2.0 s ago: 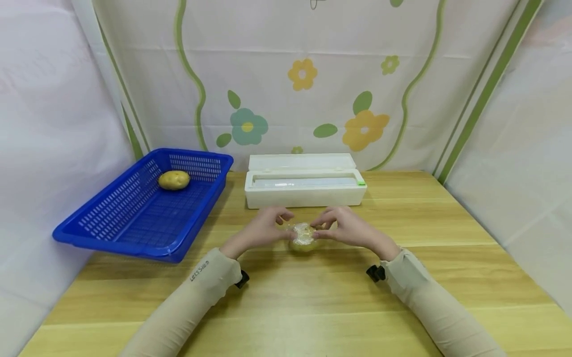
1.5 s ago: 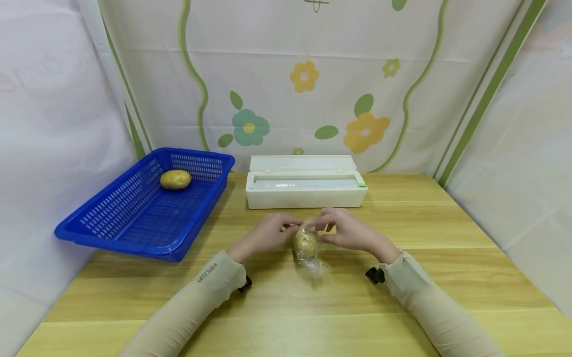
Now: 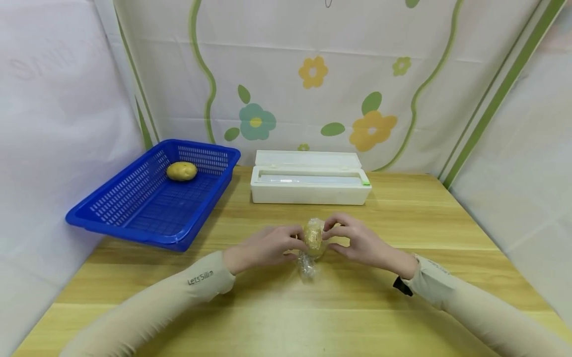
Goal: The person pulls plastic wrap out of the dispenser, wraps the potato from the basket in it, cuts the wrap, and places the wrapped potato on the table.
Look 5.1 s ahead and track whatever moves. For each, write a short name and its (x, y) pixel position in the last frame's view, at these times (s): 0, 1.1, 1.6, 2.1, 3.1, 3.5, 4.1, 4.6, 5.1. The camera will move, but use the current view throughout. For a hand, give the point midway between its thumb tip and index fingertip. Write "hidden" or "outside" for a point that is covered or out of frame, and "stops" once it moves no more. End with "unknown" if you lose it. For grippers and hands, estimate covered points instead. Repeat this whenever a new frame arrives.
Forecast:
left hand: (303, 259) (306, 249) (307, 244) (304, 237) (308, 231) (309, 229) (309, 231) (306, 227) (310, 234)
right hand: (327, 247) (323, 248) (315, 236) (311, 229) (312, 230) (314, 229) (313, 230) (320, 227) (331, 238)

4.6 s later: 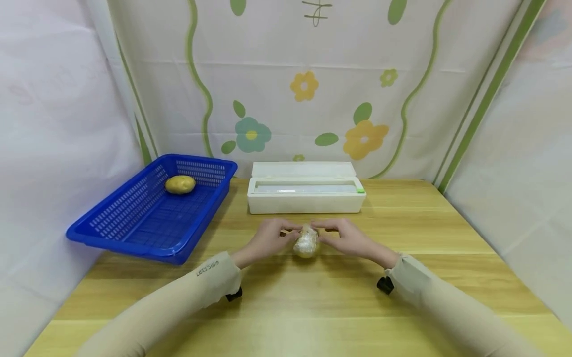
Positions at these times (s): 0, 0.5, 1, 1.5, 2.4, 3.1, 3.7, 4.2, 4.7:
left hand: (302, 234) (305, 242) (310, 245) (307, 234) (302, 242) (299, 239) (287, 234) stops
right hand: (315, 234) (326, 245) (323, 250) (318, 239) (319, 237) (321, 234) (316, 240) (312, 245) (309, 245)

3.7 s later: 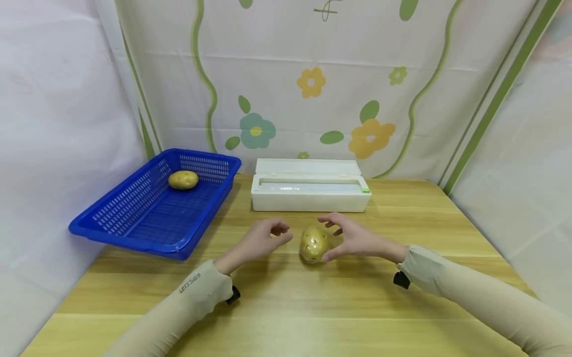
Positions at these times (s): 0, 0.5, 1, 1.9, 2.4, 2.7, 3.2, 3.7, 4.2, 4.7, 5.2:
potato in plastic wrap: (314, 245) (313, 244) (312, 244) (331, 232) (357, 216) (374, 205) (400, 191) (396, 204) stops
right hand: (321, 240) (316, 245) (313, 245) (332, 234) (360, 217) (376, 206) (403, 191) (400, 203) stops

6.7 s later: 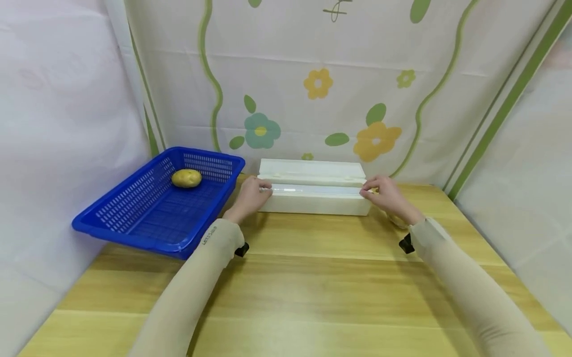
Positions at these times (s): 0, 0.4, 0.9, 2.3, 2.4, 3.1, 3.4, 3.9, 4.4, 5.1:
clear plastic wrap sheet: (316, 190) (316, 190) (316, 190) (317, 185) (317, 184) (317, 182) (318, 177) (318, 173) (319, 169) (321, 162)
left hand: (272, 189) (272, 188) (270, 183) (271, 178) (271, 177) (268, 169) (265, 159) (264, 150) (264, 139) (262, 127)
right hand: (363, 193) (363, 193) (364, 188) (364, 189) (364, 188) (368, 176) (373, 169) (378, 159) (383, 148) (390, 134)

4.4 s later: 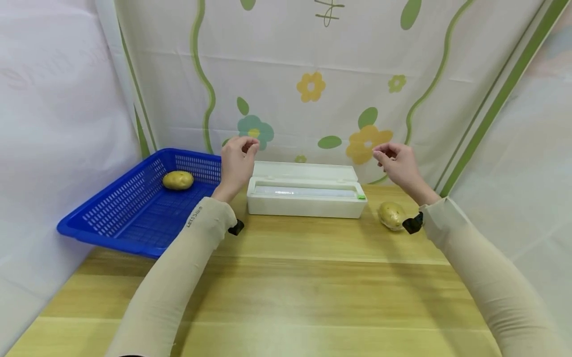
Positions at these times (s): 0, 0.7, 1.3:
left hand: (256, 142) (255, 130) unknown
right hand: (375, 151) (382, 138) unknown

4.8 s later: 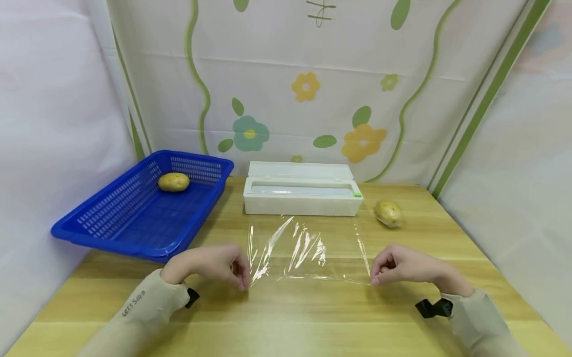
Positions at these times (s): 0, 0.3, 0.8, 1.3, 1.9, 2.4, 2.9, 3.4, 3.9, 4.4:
left hand: (240, 293) (238, 294) (236, 294) (239, 294) (241, 294) (239, 293) (237, 293) (238, 293) (251, 278) unknown
right hand: (379, 286) (373, 290) (373, 293) (371, 295) (368, 291) (368, 292) (370, 291) (370, 291) (369, 284) unknown

